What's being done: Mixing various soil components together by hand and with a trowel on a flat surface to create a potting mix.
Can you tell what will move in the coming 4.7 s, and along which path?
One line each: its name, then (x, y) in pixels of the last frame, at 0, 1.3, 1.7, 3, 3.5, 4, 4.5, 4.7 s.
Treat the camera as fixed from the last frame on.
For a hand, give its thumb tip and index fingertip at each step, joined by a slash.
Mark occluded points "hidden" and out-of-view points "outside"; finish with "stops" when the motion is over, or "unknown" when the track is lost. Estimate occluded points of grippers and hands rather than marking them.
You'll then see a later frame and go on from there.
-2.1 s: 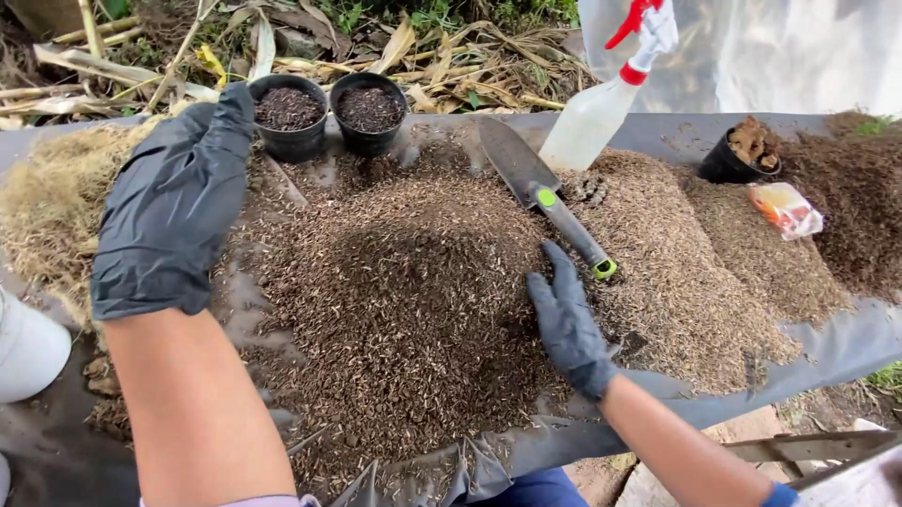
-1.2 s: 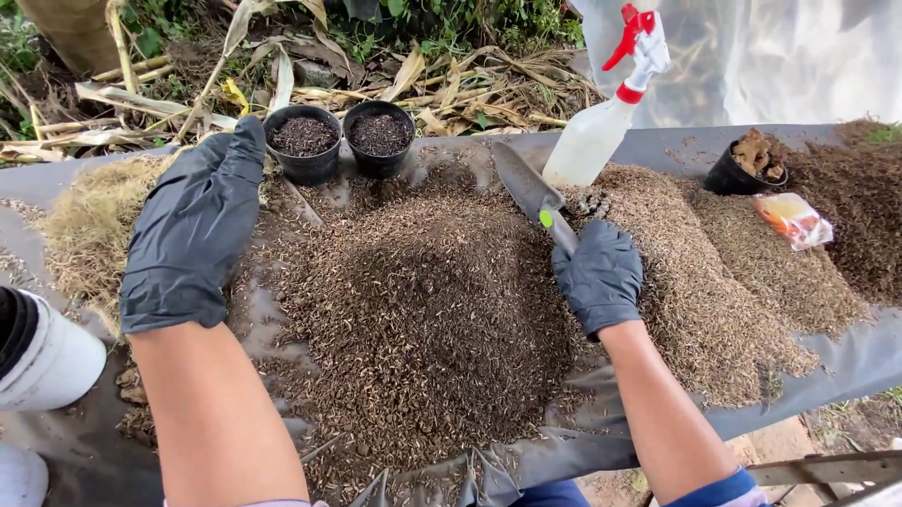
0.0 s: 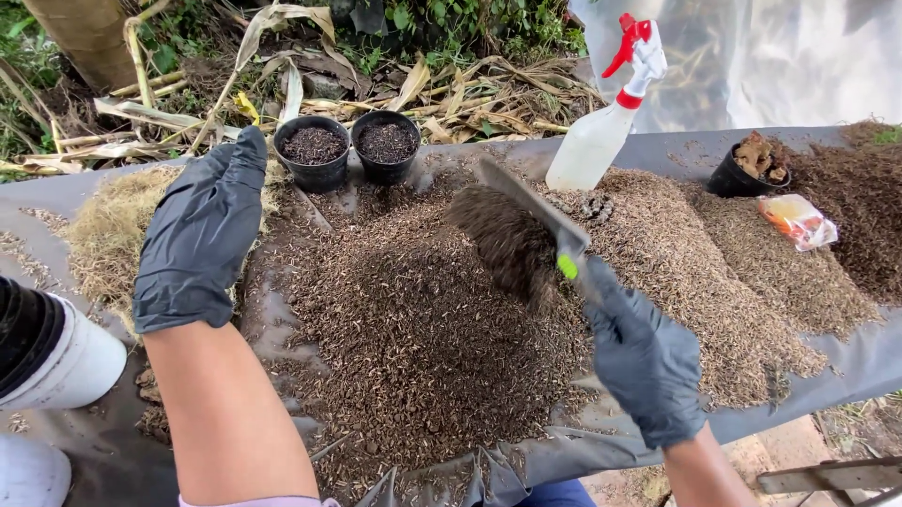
garden trowel with grey and green handle: (567, 253) (546, 204) (552, 215) stops
pile of dark soil and husk potting mix: (430, 324) (457, 321) (456, 330) (405, 357) (436, 290) (446, 301) (459, 302) (456, 296)
left hand: (255, 135)/(259, 157) (447, 233)/(431, 191) (447, 283)/(472, 259) (269, 218)/(315, 208) (207, 231)/(284, 214) (209, 228)/(269, 217) (210, 217)/(262, 210) (236, 216)/(270, 214)
right hand: (598, 311)/(599, 266) (570, 242)/(567, 214) (564, 249)/(573, 213) (413, 313)/(389, 298) (408, 340)/(384, 337) (324, 396)/(318, 389) (362, 266)/(361, 253) (299, 326)/(289, 301)

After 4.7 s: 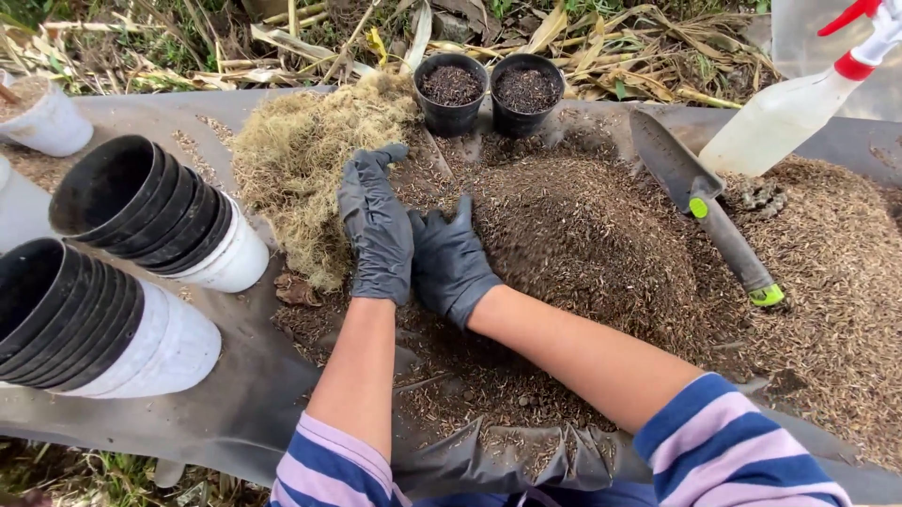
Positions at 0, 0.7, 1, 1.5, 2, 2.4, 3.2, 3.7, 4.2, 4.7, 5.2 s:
pile of dark soil and husk potting mix: (564, 268) (559, 288) (574, 296) (561, 289) (566, 300) (579, 307) (576, 295) (577, 299) (563, 298) (556, 282) (554, 266)
left hand: (381, 149)/(405, 152) (480, 203)/(465, 191) (509, 217)/(474, 194) (476, 197)/(469, 164) (525, 205)/(514, 173) (554, 227)/(542, 168) (522, 227)/(526, 176) (527, 223)/(537, 187) (500, 217)/(499, 177) (488, 210)/(493, 170) (472, 184)/(478, 156)
right hand: (410, 266)/(404, 240) (670, 226)/(667, 201) (673, 257)/(696, 227) (614, 144)/(622, 127) (525, 176)/(535, 141) (571, 174)/(550, 155) (585, 225)/(579, 190) (611, 228)/(602, 206) (597, 253)/(598, 198) (594, 379)/(567, 337) (584, 302)/(546, 303)

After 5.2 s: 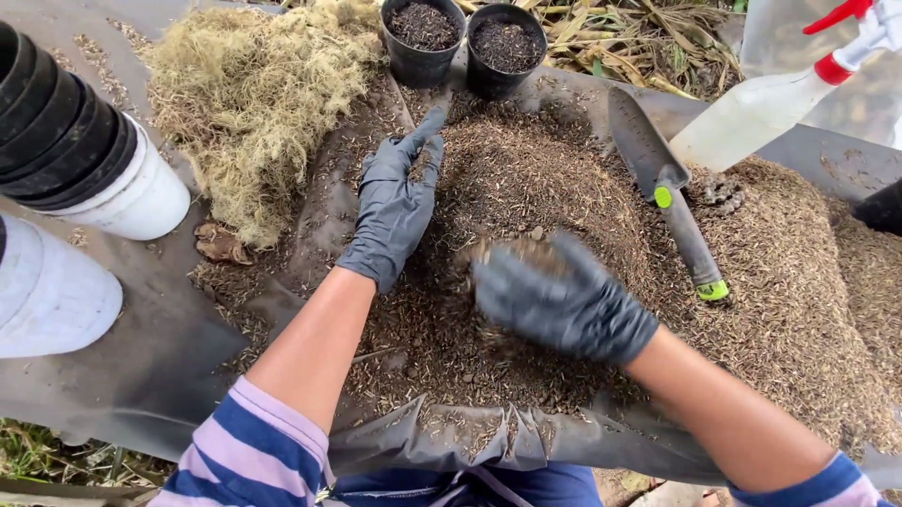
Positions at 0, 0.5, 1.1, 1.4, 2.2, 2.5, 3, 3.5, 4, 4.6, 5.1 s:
garden trowel with grey and green handle: (664, 196) (664, 196) (664, 196) (664, 196) (670, 196) (656, 199) (652, 199) (658, 165) (618, 178) (638, 140) (556, 140)
pile of dark soil and husk potting mix: (514, 239) (520, 252) (514, 264) (525, 266) (528, 273) (528, 273) (528, 273) (537, 269) (532, 270) (532, 270) (521, 270)
left hand: (436, 139)/(445, 107) (405, 124)/(401, 99) (415, 133)/(423, 131) (434, 166)/(433, 144) (482, 147)/(454, 146) (472, 155)/(455, 138) (456, 162)/(444, 137) (456, 159)/(445, 137) (459, 144)/(437, 132) (440, 152)/(428, 127) (439, 130)/(418, 126)
right hand: (541, 280)/(502, 278) (432, 338)/(402, 330) (588, 175)/(582, 153) (627, 259)/(643, 221) (646, 206)/(674, 187) (644, 227)/(672, 226) (649, 233)/(660, 207) (658, 194)/(668, 172) (629, 192)/(626, 184) (650, 156)/(648, 141) (567, 164)/(561, 139)

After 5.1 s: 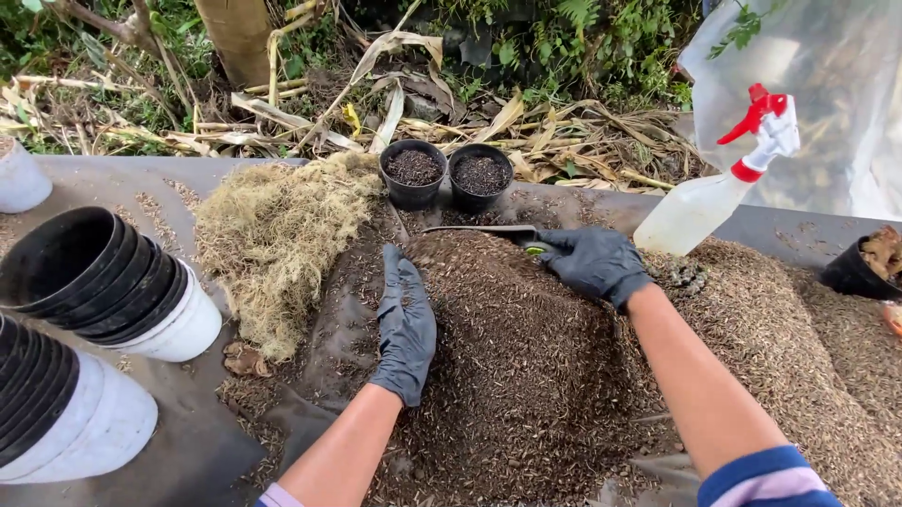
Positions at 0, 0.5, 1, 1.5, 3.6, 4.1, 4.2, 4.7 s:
garden trowel with grey and green handle: (531, 241) (637, 261) (606, 284) (636, 267) (591, 501) (572, 360) (623, 358) (661, 463)
pile of dark soil and husk potting mix: (514, 359) (518, 365) (527, 367) (526, 382) (503, 354) (484, 375) (488, 379) (492, 367)
left hand: (428, 246)/(412, 241) (433, 253)/(429, 234) (451, 259)/(452, 226) (583, 335)/(564, 287) (355, 280)/(429, 237) (366, 254)/(439, 252) (368, 253)/(438, 252) (377, 258)/(444, 256)
right hand: (543, 260)/(537, 239) (647, 276)/(647, 254) (608, 304)/(616, 285) (627, 287)/(645, 277) outside (594, 390)/(590, 362) (627, 381)/(636, 363) (704, 462)/(661, 448)

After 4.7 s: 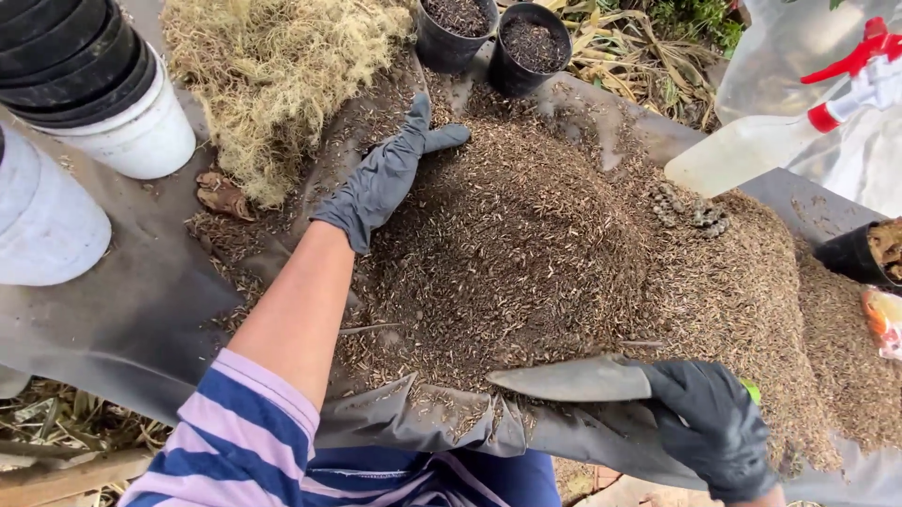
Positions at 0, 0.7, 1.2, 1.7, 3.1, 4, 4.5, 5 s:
garden trowel with grey and green handle: (634, 382) (697, 286) (662, 292) (661, 243) (657, 174) (614, 145) (541, 139) (599, 133)
left hand: (413, 98)/(475, 128) (432, 118)/(468, 121) (461, 125)/(455, 124) (453, 148)/(477, 125) (458, 110)/(446, 105) (421, 115)/(399, 92) (408, 125)/(381, 95) (411, 113)/(369, 86)
right hand: (669, 387)/(635, 369) (695, 301)/(701, 287) (658, 315)/(675, 310) (668, 277)/(687, 244) (662, 200)/(673, 174) (605, 163)/(614, 140) (547, 165)/(540, 135) (607, 164)/(605, 150)

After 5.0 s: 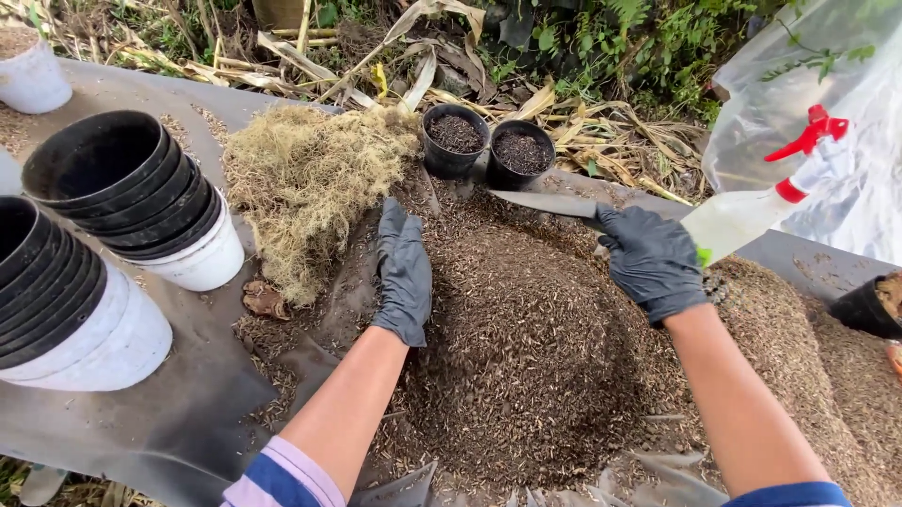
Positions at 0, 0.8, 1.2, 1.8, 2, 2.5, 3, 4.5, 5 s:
garden trowel with grey and green handle: (593, 215) (615, 248) (650, 298) (675, 298) (678, 294) (666, 294) (702, 363) (714, 429) (643, 356)
pile of dark soil and husk potting mix: (521, 345) (527, 351) (549, 370) (543, 364) (536, 361) (535, 364) (537, 368) (510, 350) (549, 361)
left hand: (425, 212)/(389, 193) (450, 254)/(452, 208) (586, 343)/(567, 254) (552, 310)/(582, 268) (538, 257)/(528, 207) (561, 265)/(560, 251) (474, 371)/(426, 276) (448, 410)/(413, 381) (531, 338)/(481, 248)
right hand: (604, 242)/(601, 230) (610, 274)/(615, 248) (653, 316)/(664, 305) (681, 311)/(685, 289) (683, 310)/(684, 283) (661, 315)/(681, 296) (698, 392)/(704, 390) (716, 461)/(724, 452) (648, 396)/(656, 353)

